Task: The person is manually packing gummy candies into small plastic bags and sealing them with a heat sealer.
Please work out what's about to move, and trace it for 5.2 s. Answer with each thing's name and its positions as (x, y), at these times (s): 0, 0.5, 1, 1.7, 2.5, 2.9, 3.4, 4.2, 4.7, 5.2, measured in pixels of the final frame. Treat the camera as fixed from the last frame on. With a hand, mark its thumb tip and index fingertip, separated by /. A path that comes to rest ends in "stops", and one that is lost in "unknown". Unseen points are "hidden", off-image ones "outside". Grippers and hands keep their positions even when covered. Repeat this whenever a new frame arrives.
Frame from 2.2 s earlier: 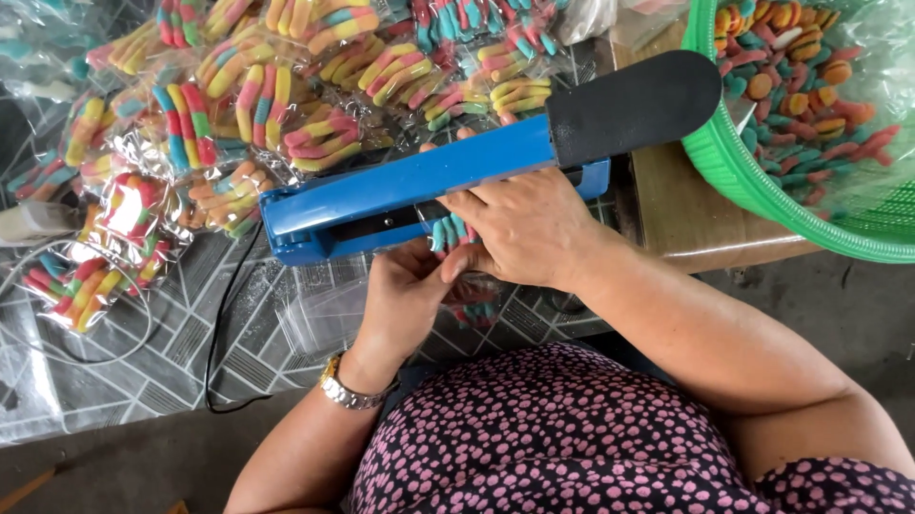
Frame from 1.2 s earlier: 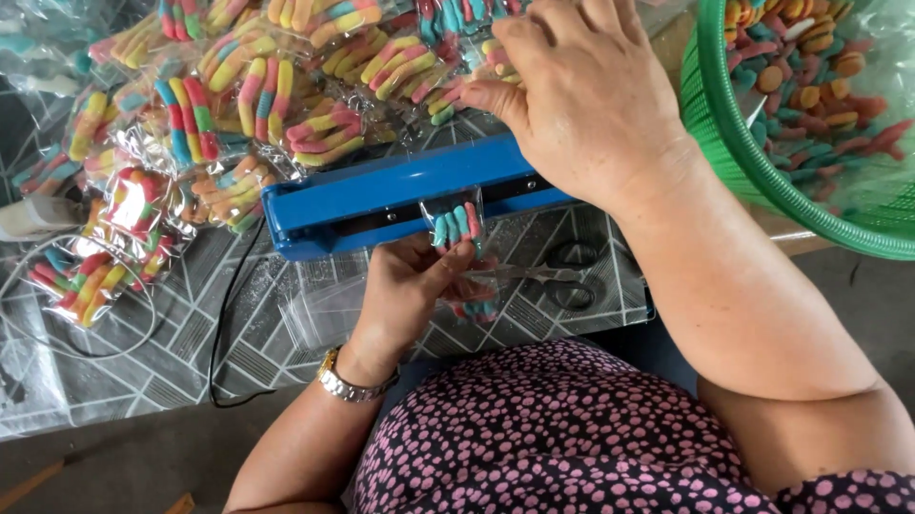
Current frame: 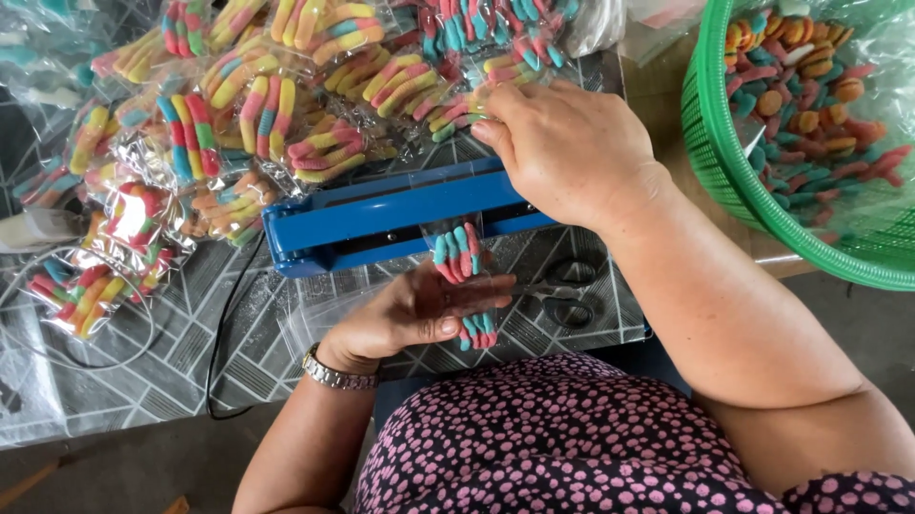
blue heat sealer arm with black handle: (450, 200) (451, 201) (451, 198) (453, 200) (481, 186) (494, 179) stops
left hand: (457, 329)/(488, 278) (455, 330)/(492, 267) (454, 329)/(489, 270) (454, 333)/(490, 265) (461, 337)/(474, 277) (461, 339)/(498, 282) (463, 333)/(462, 305) (459, 338)/(485, 259) (459, 340)/(491, 278) (457, 338)/(482, 270)
right hand: (484, 130)/(498, 108) (483, 127)/(496, 111) (482, 126)/(496, 114) (486, 127)/(501, 121) (486, 107)/(507, 100) (537, 288)/(526, 276) (498, 254)/(459, 205) (562, 228)/(515, 195) (464, 199)/(482, 165) (495, 181)/(498, 150)

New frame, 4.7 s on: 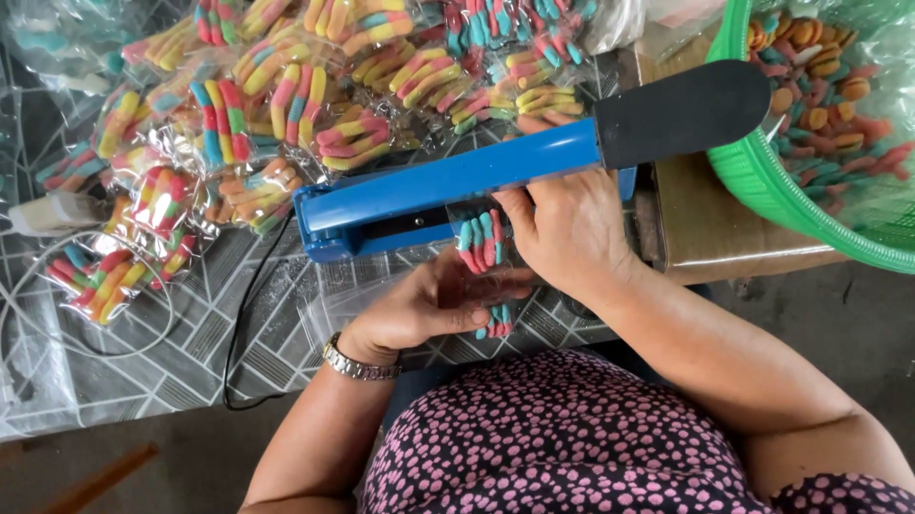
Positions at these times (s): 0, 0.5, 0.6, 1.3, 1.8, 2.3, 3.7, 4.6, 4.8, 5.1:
clear bag with two portions of pink and blue gummies: (483, 263) (487, 262) (487, 265) (531, 298) (508, 303) (510, 276) (562, 297) (523, 304) (422, 305) hidden
black-handled scissors: (567, 284) (567, 284) (567, 284) (567, 284) (567, 284) (577, 294) (597, 344) (575, 383) (579, 310) (521, 275)
left hand: (488, 320)/(519, 261) (485, 320)/(509, 253) (487, 323)/(512, 252) (539, 322)/(549, 322) (488, 338)/(508, 314) (489, 319)/(518, 266) (541, 356)/(574, 255) (501, 378)/(524, 287) (424, 414)/(420, 294) (462, 61)/outside
right hand: (494, 183)/(510, 151) (523, 166)/(527, 136) (514, 165)/(524, 132) (559, 252)/(555, 224) (609, 272)/(591, 264) (606, 325)/(593, 276) (602, 384)/(575, 337) (617, 429)/(565, 383) (586, 334)/(582, 296) (569, 273)/(546, 271)

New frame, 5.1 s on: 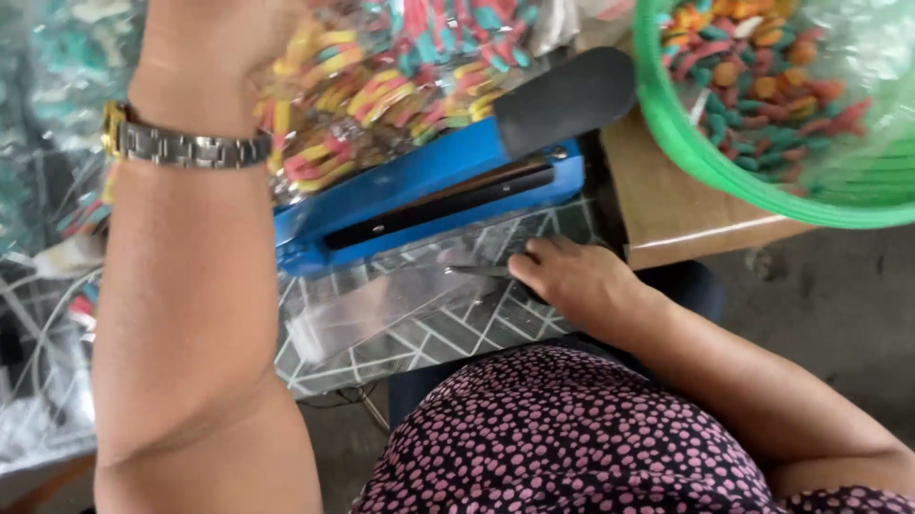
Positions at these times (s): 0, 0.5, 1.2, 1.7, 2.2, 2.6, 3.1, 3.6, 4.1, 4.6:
black-handled scissors: (503, 273) (540, 267) (548, 263) stops
small clear plastic bag: hidden (399, 291) (409, 289) (445, 284) (503, 274) (533, 259) (523, 250) (526, 267) (537, 273) (536, 276)
left hand: (356, 81)/(277, 19) (412, 330)/(441, 311) (424, 278)/(424, 272) (481, 282)/(461, 297) (515, 279)/(499, 269) (544, 252)/(526, 264) (524, 222)/(531, 271) (530, 253)/(533, 278) (538, 260)/(533, 286) (542, 262)/(538, 287)
right hand: (542, 265)/(519, 265) (564, 276)/(557, 267) (529, 291)/(528, 277) (484, 280)/(484, 266) (531, 258)/(541, 267) (564, 233)/(570, 237) (834, 26)/outside (807, 46)/(811, 51) (813, 84)/(750, 25) (736, 26)/(737, 29)

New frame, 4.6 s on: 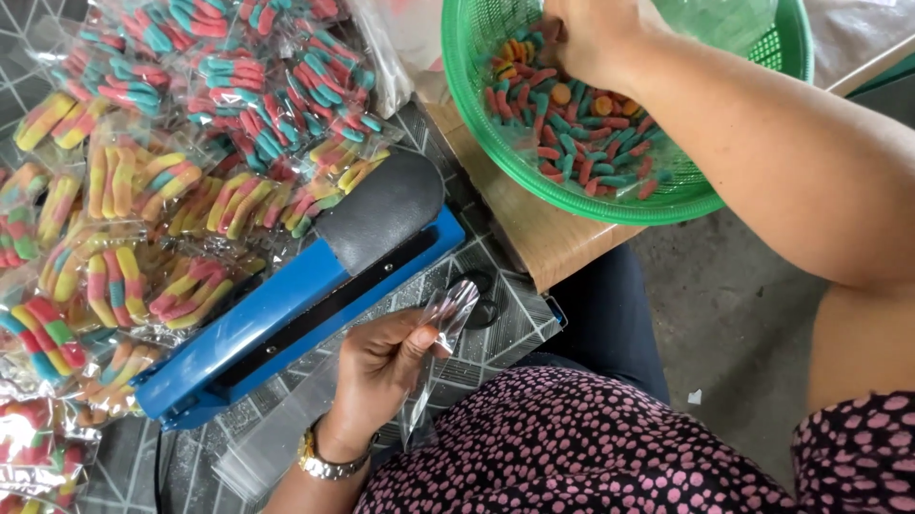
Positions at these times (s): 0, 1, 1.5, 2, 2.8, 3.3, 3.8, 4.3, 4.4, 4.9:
small clear plastic bag: (436, 347) (436, 345) (438, 347) (437, 342) (441, 338) (438, 339) (432, 346) (424, 349) (423, 349) (413, 354)
bunch of pink and blue gummy worms: hidden hidden (539, 59) (562, 92) (581, 99) (591, 94) (483, 263) (461, 305) (460, 297) (433, 285)
left hand: (435, 334)/(444, 354) (435, 330)/(444, 345) (436, 336)/(449, 353) (433, 332)/(446, 346) (437, 334)/(449, 341) (433, 333)/(449, 310) (423, 339)/(446, 343) (424, 347)/(450, 354) (423, 341)/(448, 352) (431, 332)/(448, 324)
right hand: (549, 51)/(551, 52) (588, 65)/(551, 44) (546, 67)/(535, 62) (580, 108)/(559, 83) (589, 121)/(571, 101) (599, 106)/(582, 80) (493, 278)/(485, 251) (475, 317)/(465, 300) (475, 315)/(451, 289) (438, 281)/(421, 269)

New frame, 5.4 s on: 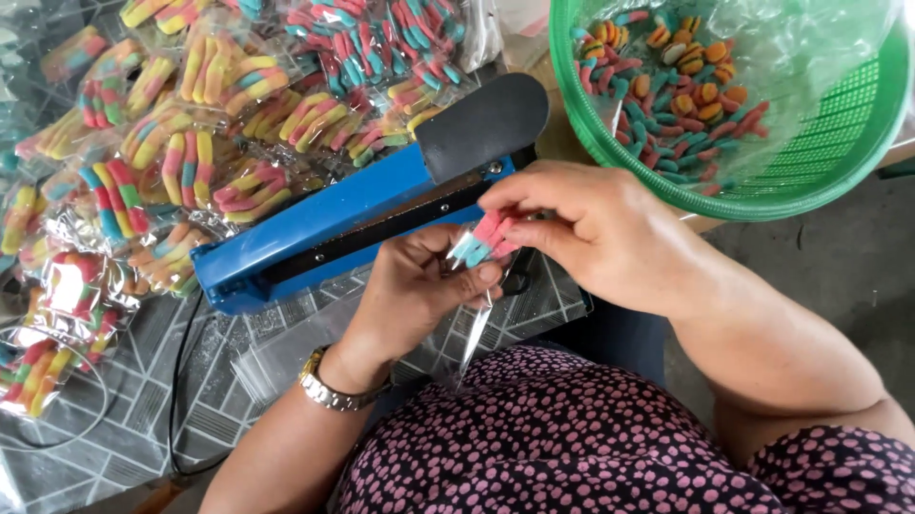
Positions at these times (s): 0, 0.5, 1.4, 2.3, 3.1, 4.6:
small clear plastic bag: (478, 293) (506, 272) (511, 264) (504, 255) (503, 269) (487, 277)
bunch of pink and blue gummy worms: (483, 240) (509, 252) (510, 246) (503, 241) (503, 272) (493, 302)
left hand: (497, 275)/(498, 260) (520, 281)/(525, 258) (525, 267)/(521, 240) (522, 255)/(492, 189) (521, 297)/(517, 270) (505, 312)/(496, 324)
right hand: (509, 234)/(479, 200) (517, 231)/(501, 223) (532, 224)/(516, 214) (503, 241)/(509, 213) (510, 256)/(517, 248) (493, 275)/(494, 259)

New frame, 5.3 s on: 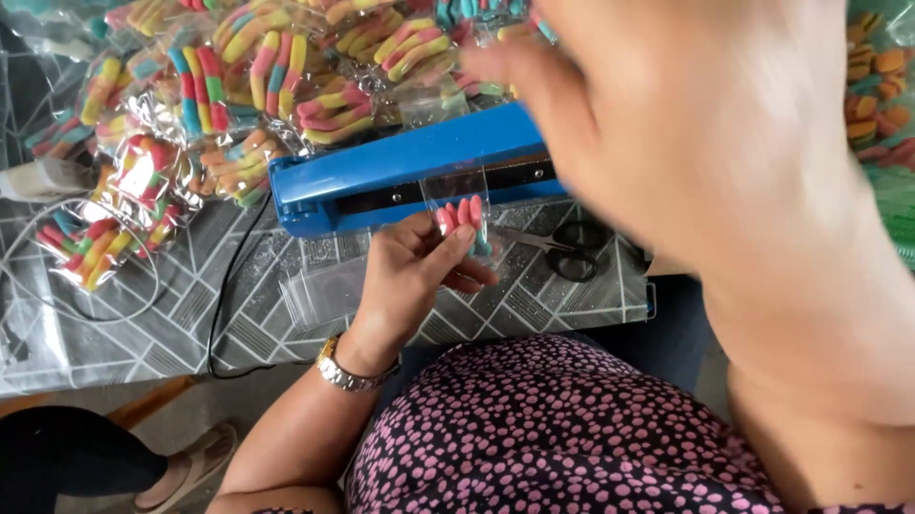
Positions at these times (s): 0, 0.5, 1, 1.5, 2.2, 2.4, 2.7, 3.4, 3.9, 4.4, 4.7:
blue heat sealer arm with black handle: (490, 143) (482, 151) (474, 154) (460, 170) (455, 173) (455, 173) (456, 172) (456, 173) (465, 164) (509, 129) (509, 129)

